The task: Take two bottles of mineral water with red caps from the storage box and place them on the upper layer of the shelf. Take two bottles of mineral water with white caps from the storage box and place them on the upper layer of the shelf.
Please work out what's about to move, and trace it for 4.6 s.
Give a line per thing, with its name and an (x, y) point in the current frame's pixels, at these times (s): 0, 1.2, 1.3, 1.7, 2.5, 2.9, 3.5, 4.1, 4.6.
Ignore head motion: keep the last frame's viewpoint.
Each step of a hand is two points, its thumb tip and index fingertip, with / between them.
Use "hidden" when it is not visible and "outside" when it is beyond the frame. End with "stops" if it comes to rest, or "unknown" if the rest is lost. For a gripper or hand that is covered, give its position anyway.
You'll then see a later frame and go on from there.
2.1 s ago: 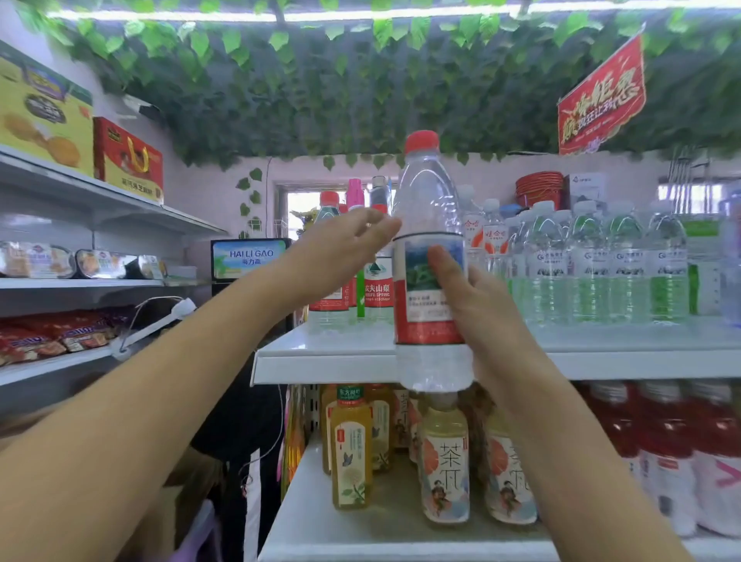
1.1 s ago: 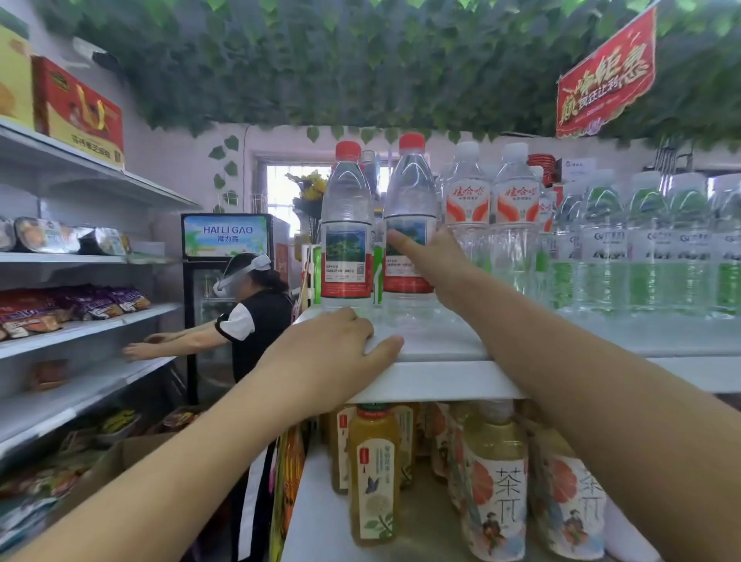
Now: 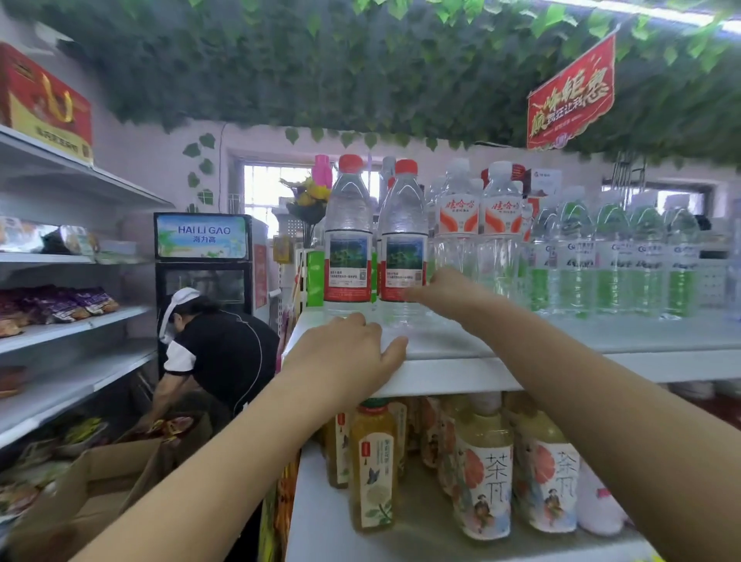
right hand: (400, 290)/(407, 293) outside unknown

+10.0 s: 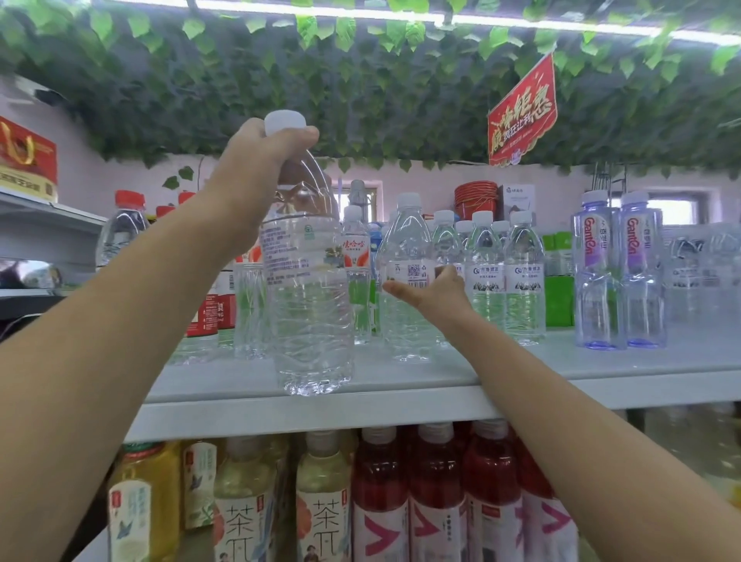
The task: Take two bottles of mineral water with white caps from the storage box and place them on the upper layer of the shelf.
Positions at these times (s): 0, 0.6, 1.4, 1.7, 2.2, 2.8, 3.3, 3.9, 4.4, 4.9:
white-capped clear water bottle: (304, 258) (310, 261) (318, 258) (318, 270) (325, 311) outside (488, 543) (523, 262) (478, 262) (457, 275)
left hand: (320, 132)/(305, 139) (329, 138)/(313, 143) (339, 135)/(321, 142) (338, 143)/(316, 151) (359, 144)/(335, 153) (389, 240)/(342, 239) (443, 187)/(422, 266) (430, 378)/(398, 368) (423, 380)/(393, 392) (420, 380)/(393, 387)
right hand: (381, 279)/(431, 270) (395, 298)/(419, 287) (379, 311)/(432, 292) (379, 311)/(438, 290) (411, 334)/(424, 312) unknown

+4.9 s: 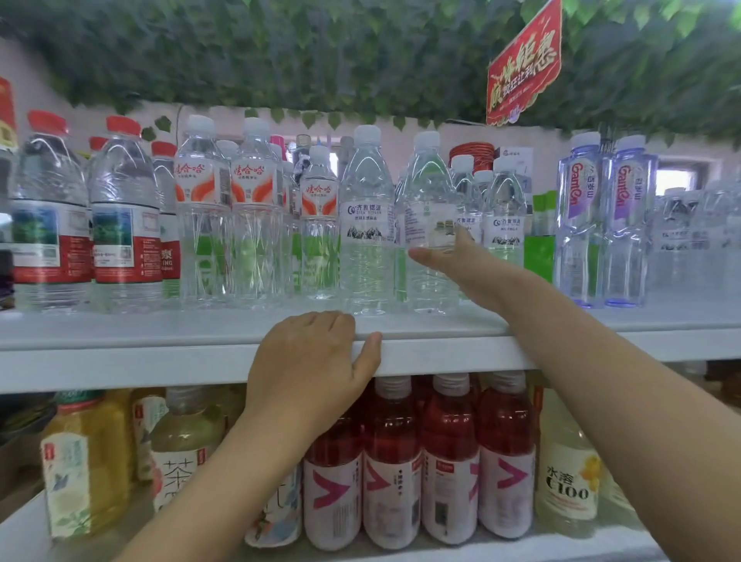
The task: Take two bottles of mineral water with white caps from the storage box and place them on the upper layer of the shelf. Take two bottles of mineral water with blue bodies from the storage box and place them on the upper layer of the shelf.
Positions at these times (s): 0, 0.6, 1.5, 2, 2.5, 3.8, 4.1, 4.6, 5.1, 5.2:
left hand: (370, 331)/(345, 339) (371, 330)/(344, 341) (372, 330)/(344, 341) (371, 330)/(343, 341) (370, 331)/(342, 341) (278, 403)/(261, 366) outside/(281, 512) unknown
right hand: (407, 247)/(448, 224) (405, 266)/(446, 245) (426, 274)/(437, 264) (420, 259)/(450, 259) (422, 264)/(450, 260) (506, 460)/(509, 369) outside/(707, 514) unknown

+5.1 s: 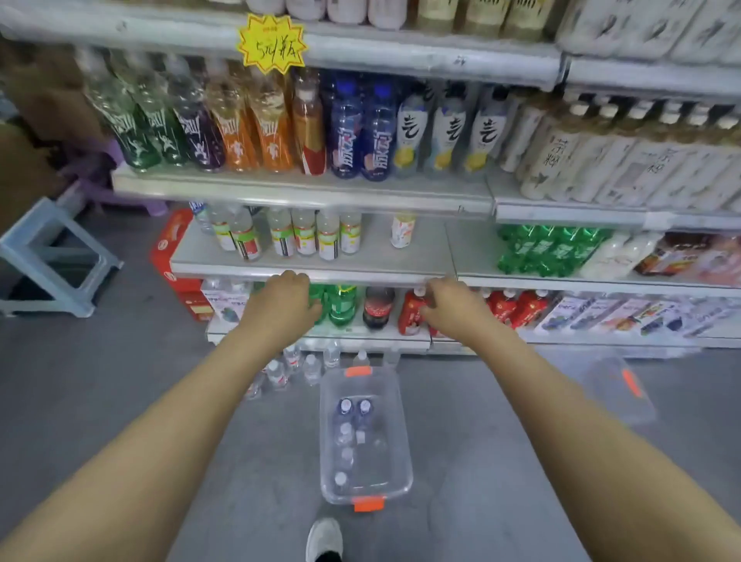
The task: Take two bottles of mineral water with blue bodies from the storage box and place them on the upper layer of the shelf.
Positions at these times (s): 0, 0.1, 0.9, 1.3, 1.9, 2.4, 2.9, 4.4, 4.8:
blue-bodied water bottle: (364, 413) (364, 413) (364, 413) (365, 411) (372, 405) (387, 381) (415, 243) hidden outside
blue-bodied water bottle: (345, 411) (345, 411) (345, 411) (346, 408) (343, 403) (347, 376) (329, 249) hidden outside
left hand: (316, 296)/(303, 286) (318, 322)/(307, 313) (341, 417)/(332, 410) (353, 416)/(348, 405) (352, 403)/(341, 391) (355, 372)/(344, 360) (341, 197)/(319, 183) unknown
right hand: (425, 305)/(429, 295) (413, 327)/(419, 318) (372, 423)/(381, 404) (358, 426)/(365, 406) (363, 412)/(372, 399) (378, 381)/(384, 373) (404, 209)/(407, 213) unknown

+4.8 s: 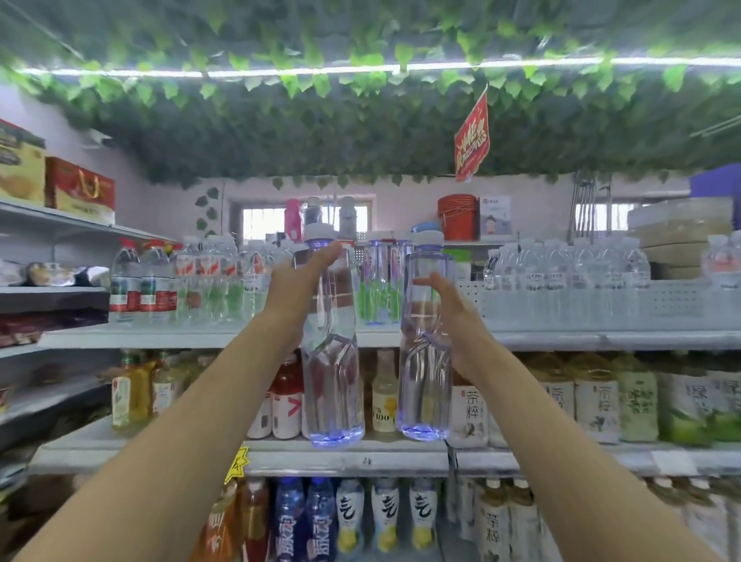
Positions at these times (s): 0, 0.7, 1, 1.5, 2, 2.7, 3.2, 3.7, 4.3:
blue-bodied water bottle: (426, 338) (387, 291) (383, 274) (379, 281) (377, 281) stops
blue-bodied water bottle: (330, 336) (327, 306) (333, 292) (338, 291) (340, 292) (336, 297) stops
left hand: (338, 239)/(304, 248) (330, 239)/(326, 247) (340, 236)/(340, 241) (345, 242)/(344, 247) (347, 240)/(346, 246) (349, 246)/(345, 250) (344, 246)/(345, 252) (342, 246)/(341, 252) (344, 250)/(341, 258)
right hand: (425, 264)/(416, 273) (374, 250)/(379, 259) (375, 239)/(383, 248) (362, 256)/(386, 254) (371, 280)/(373, 287) (363, 284)/(380, 279) (360, 290)/(386, 283) (362, 293)/(386, 288) (358, 298)/(387, 290)

